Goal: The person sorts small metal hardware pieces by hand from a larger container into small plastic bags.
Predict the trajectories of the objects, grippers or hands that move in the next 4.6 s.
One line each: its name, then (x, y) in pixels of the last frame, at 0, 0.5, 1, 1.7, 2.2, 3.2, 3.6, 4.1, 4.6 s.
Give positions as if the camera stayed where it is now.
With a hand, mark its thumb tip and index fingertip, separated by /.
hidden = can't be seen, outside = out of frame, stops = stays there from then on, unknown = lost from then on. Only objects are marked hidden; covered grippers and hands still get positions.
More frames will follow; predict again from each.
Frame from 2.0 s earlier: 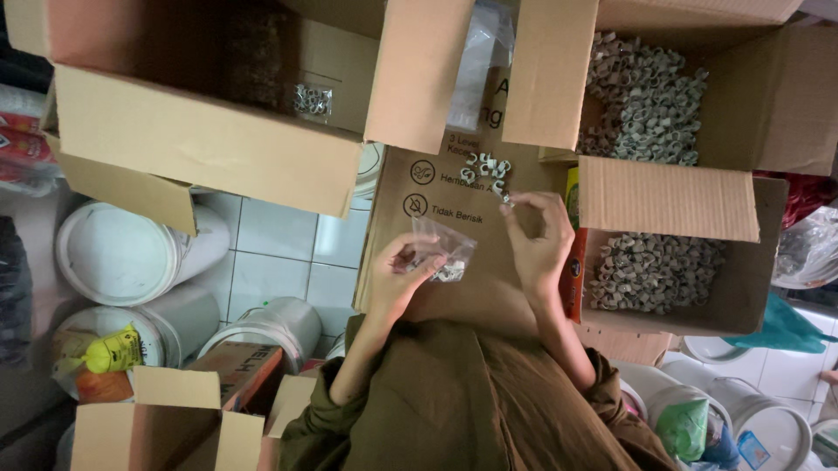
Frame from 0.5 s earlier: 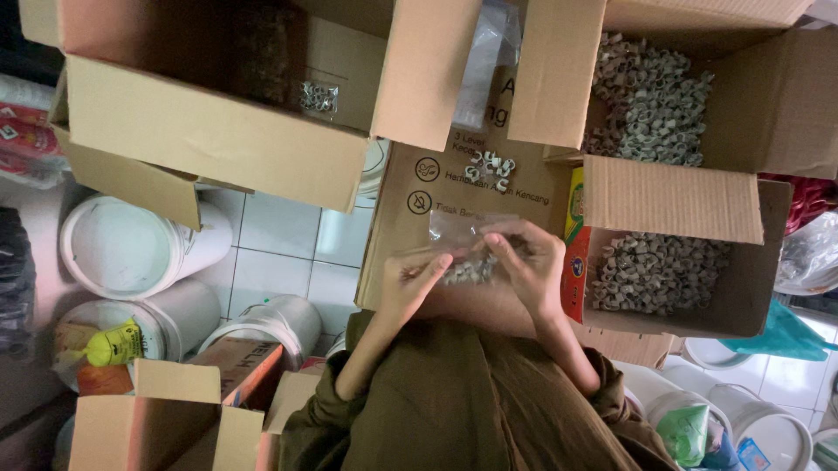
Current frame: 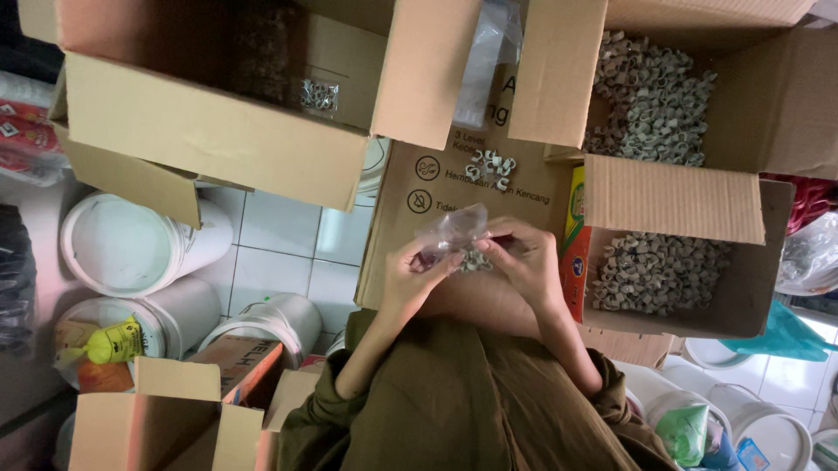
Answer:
small clear bag filled with cable clips: (460, 245) (467, 243) (448, 235) (459, 243) (450, 260) (382, 260) (311, 251) (202, 221) (185, 75)
left hand: (456, 260)/(454, 239) (458, 262)/(459, 241) (426, 231)/(433, 222) (438, 261)/(442, 237) (444, 274)/(438, 235) (348, 252)/(349, 229) (252, 242)/(266, 232) (128, 207)/(136, 194) (100, 64)/(111, 31)
right hand: (480, 244)/(480, 233) (488, 232)/(490, 223) (480, 264)/(488, 228) (468, 277)/(462, 231) (472, 260)/(473, 253) (378, 274)/(379, 244) (313, 257)/(317, 238) (177, 243)/(188, 188) (140, 77)/(134, 34)

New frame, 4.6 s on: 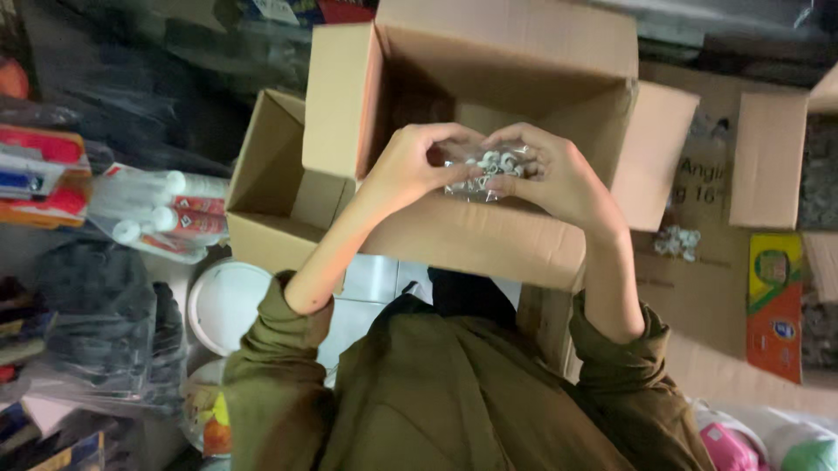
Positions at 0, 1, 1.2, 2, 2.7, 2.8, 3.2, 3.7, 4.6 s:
small clear bag filled with cable clips: (487, 171) (473, 108) (470, 115) (464, 125) (460, 121) (467, 107) (493, 114) stops
left hand: (476, 174)/(482, 145) (414, 90)/(430, 71) (409, 94)/(427, 67) (409, 99)/(427, 76) (422, 85)/(444, 58) (434, 84)/(458, 50) (537, 162)/(557, 141) (665, 270)/(671, 260) (723, 292)/(730, 280)
right hand: (494, 183)/(489, 145) (482, 100)/(475, 92) (480, 102)/(477, 93) (472, 94)/(477, 86) (466, 113)/(469, 115) (480, 120)/(483, 123) (628, 153)/(633, 135) (692, 255)/(696, 241) (776, 309)/(769, 288)

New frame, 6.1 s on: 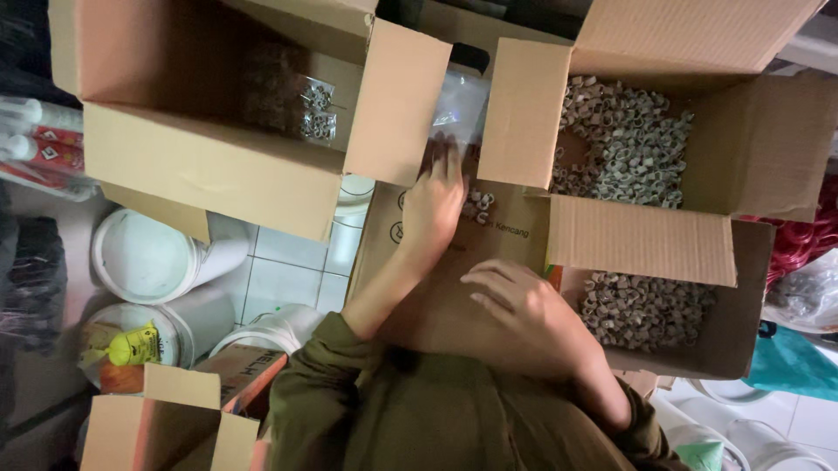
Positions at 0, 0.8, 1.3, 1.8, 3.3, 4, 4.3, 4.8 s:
pack of empty clear plastic bags: (457, 115) (448, 152) (444, 158) (407, 248) (378, 296) (384, 302) (379, 310) (380, 310)
left hand: (454, 179)/(449, 142) (427, 217)/(444, 177) (423, 209)/(434, 175) (395, 294)/(403, 272) (406, 324)/(372, 280) (387, 297)/(386, 281) (381, 301)/(381, 293) (385, 296)/(382, 291)
right hand: (477, 299)/(468, 276) (436, 295)/(431, 258) (431, 265)/(456, 218) (449, 280)/(444, 265) (461, 258)/(476, 230) (485, 277)/(482, 276) (464, 342)/(449, 318) (433, 358)/(417, 309)

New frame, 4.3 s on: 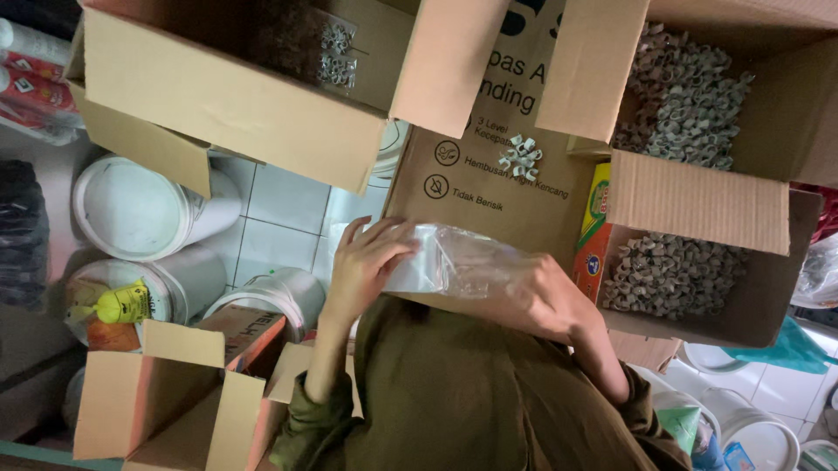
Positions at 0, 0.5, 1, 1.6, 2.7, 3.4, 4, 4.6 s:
pack of empty clear plastic bags: (412, 258) (409, 260) (409, 261) (411, 260) (436, 197) (445, 157) (505, 63) (514, 68)
left hand: (407, 254)/(409, 244) (412, 248)/(409, 243) (409, 250)/(408, 244) (410, 249)/(406, 243) (445, 252)/(409, 192) (447, 245)/(433, 182) (470, 134)/(491, 81) (484, 182)/(482, 142)
right hand: (497, 295)/(478, 273) (455, 316)/(441, 265) (448, 277)/(427, 255) (478, 292)/(467, 278) (523, 280)/(531, 273) (496, 280)/(504, 270) (518, 256)/(520, 253) (521, 248)/(522, 249)

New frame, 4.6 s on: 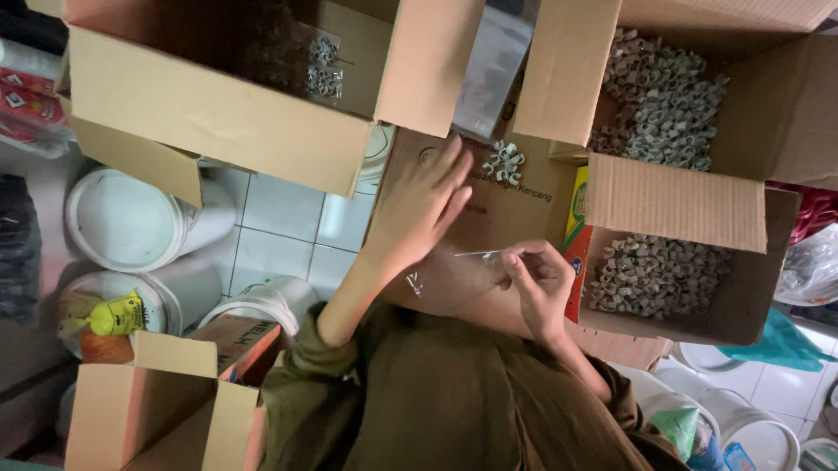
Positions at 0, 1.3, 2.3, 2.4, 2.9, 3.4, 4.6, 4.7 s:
small clear plastic bag: (456, 272) (474, 293) (461, 282) (458, 283) (436, 301) (446, 304) (446, 273) (449, 271)
left hand: (469, 192)/(466, 152) (486, 295)/(471, 234) (435, 280)/(453, 250) (436, 280)/(452, 251) (416, 288)/(435, 257) (449, 322)/(471, 266) (459, 288)/(449, 247) (463, 286)/(452, 245)
right hand: (510, 255)/(512, 255) (487, 267)/(496, 258) (482, 290)/(482, 276) (479, 291)/(476, 274) (459, 334)/(454, 322) (455, 339)/(438, 311) (492, 192)/(512, 166) (489, 192)/(498, 171)

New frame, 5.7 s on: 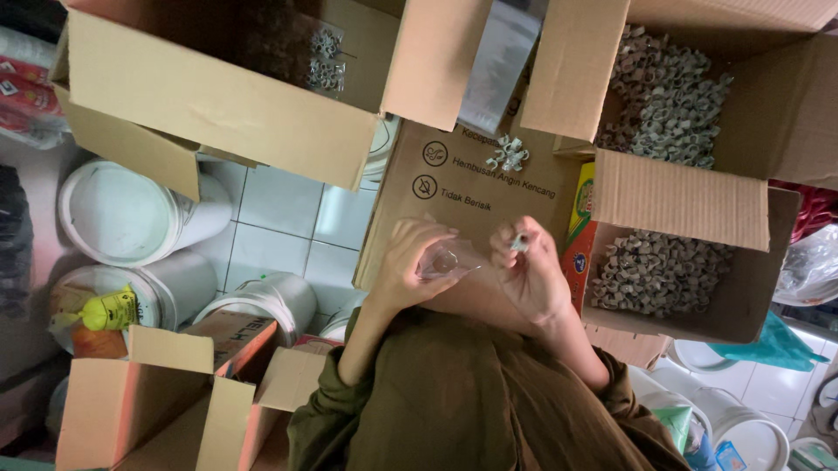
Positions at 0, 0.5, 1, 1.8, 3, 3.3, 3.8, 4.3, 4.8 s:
grey cable clip with nail: (492, 164) (492, 164) (481, 184) hidden hidden hidden hidden hidden hidden
grey cable clip with nail: hidden hidden hidden hidden (503, 182) (504, 189) (504, 187) (502, 197) (491, 210)
right hand: (521, 256)/(511, 248) (490, 221)/(499, 208) (479, 194)/(480, 177) (477, 216)/(479, 204) (502, 189)/(506, 171) (503, 199)/(509, 186) (509, 204)/(511, 185) (498, 201)/(503, 188) (495, 221)/(495, 212)

